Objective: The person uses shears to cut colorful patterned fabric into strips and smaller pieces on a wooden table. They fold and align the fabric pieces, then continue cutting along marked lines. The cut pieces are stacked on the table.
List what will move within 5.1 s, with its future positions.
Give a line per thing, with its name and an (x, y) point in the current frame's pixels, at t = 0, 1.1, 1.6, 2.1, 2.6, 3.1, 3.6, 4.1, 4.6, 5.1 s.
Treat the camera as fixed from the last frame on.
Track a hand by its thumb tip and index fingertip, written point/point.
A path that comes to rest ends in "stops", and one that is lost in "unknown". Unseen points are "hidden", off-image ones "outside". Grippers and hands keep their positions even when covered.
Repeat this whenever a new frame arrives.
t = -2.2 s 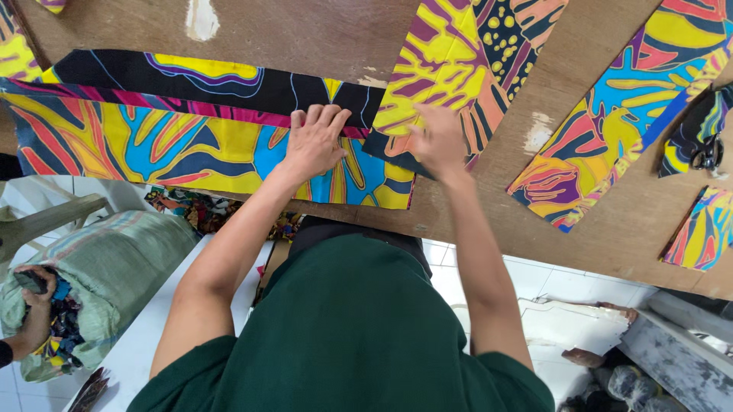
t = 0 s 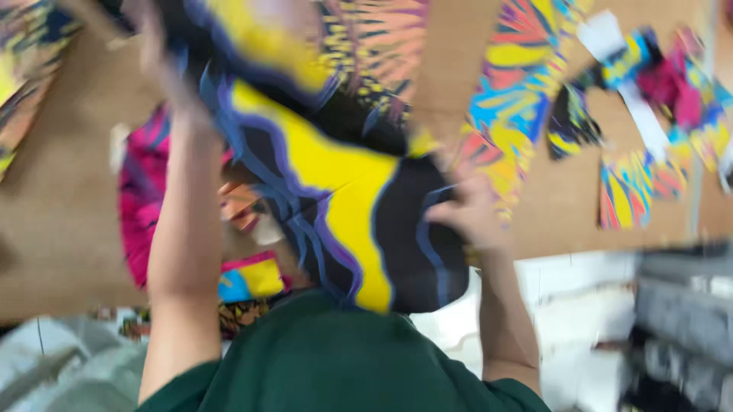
black fabric panel with yellow wavy pattern: (326, 189) (343, 103) (342, 108) (354, 109) (453, 206) (436, 193) (429, 193) (439, 190) (478, 170) (461, 149)
peach, purple and dotted fabric panel: (372, 51) (372, 51) (372, 51) (372, 51) (471, 141) (439, 134) (412, 139) (423, 143) stops
long yellow, blue and coral fabric panel: (515, 92) (515, 92) (515, 92) (554, 115) (609, 131) stops
right hand: (431, 207)/(443, 160) (365, 166)/(368, 158) (417, 175)/(427, 171) (484, 167)/(505, 150) (549, 207)/(574, 195) (485, 201)/(506, 186) (521, 206)/(537, 205) (524, 216)/(525, 213) (591, 158)/(601, 141) (619, 174)/(615, 161)

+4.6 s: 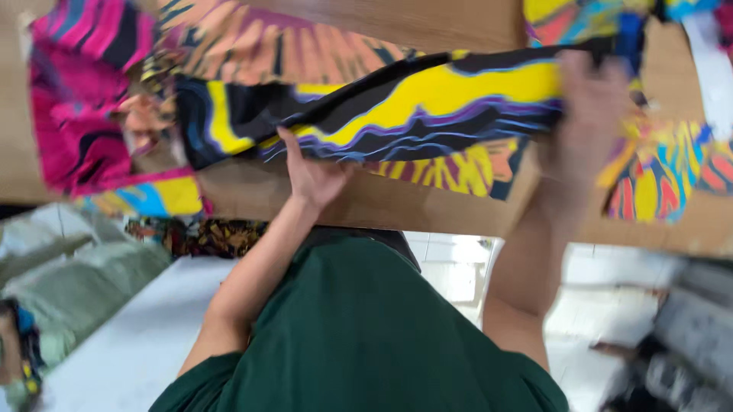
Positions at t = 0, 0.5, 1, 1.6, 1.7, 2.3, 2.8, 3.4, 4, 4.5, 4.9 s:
black fabric panel with yellow wavy pattern: (395, 105) (373, 72) (372, 125) (375, 121) (386, 134) (393, 144) (383, 139) (389, 133) (411, 91) (382, 120) (378, 125)
crumpled peach and black fabric scrap: (149, 103) (149, 103) (149, 103) (149, 103) (149, 103) (162, 98) (130, 110) stops
left hand: (285, 129)/(333, 141) (134, 30)/(142, 21) (216, 107)/(208, 105) (221, 114)/(218, 100) (236, 134)/(226, 112) (139, 69)/(130, 63) (227, 52)/(202, 31) (241, 143)/(225, 142) (137, 12)/(123, 14) (207, 115)/(211, 118) (217, 108)/(214, 106)
right hand: (549, 103)/(563, 75) (593, 133)/(596, 114) (521, 171)/(535, 166) (551, 164)/(556, 154) (568, 165)/(574, 156) (572, 193)/(574, 187) (567, 184)/(571, 178) (567, 189)/(579, 176) (648, 158)/(645, 163) (535, 185)/(540, 179) (528, 182)/(542, 194)

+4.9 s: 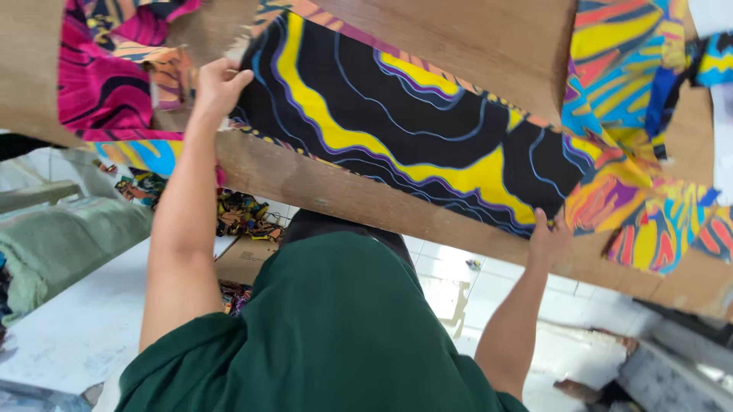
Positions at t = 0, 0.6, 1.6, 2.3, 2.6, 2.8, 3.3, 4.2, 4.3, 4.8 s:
left hand: (251, 75)/(247, 73) (267, 27)/(259, 19) (235, 107)/(232, 104) (234, 108)/(231, 106) (234, 109)/(230, 107) (236, 112)/(231, 112) (237, 111)/(230, 109) (223, 94)/(224, 101) (227, 92)/(228, 98) (241, 116)/(232, 111)
right hand: (539, 210)/(550, 225) (536, 209)/(558, 211) (544, 225)/(546, 231) (560, 234)/(558, 243) (542, 232)/(541, 239) (538, 232)/(538, 245) (546, 233)/(546, 241) (531, 230)/(540, 238) stops

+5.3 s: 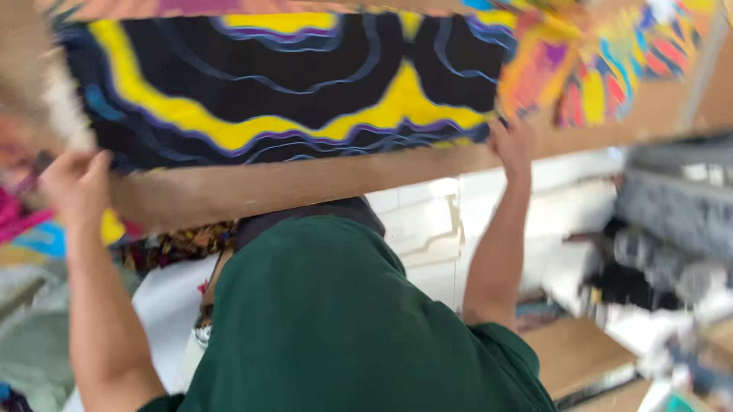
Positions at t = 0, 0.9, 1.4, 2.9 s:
left hand: (101, 162)/(98, 162) (94, 159)/(91, 158) (101, 136)/(77, 130) (99, 151)/(82, 149)
right hand: (491, 121)/(491, 124) (496, 132)/(496, 138) (419, 124)/(426, 112) (435, 129)/(451, 102)

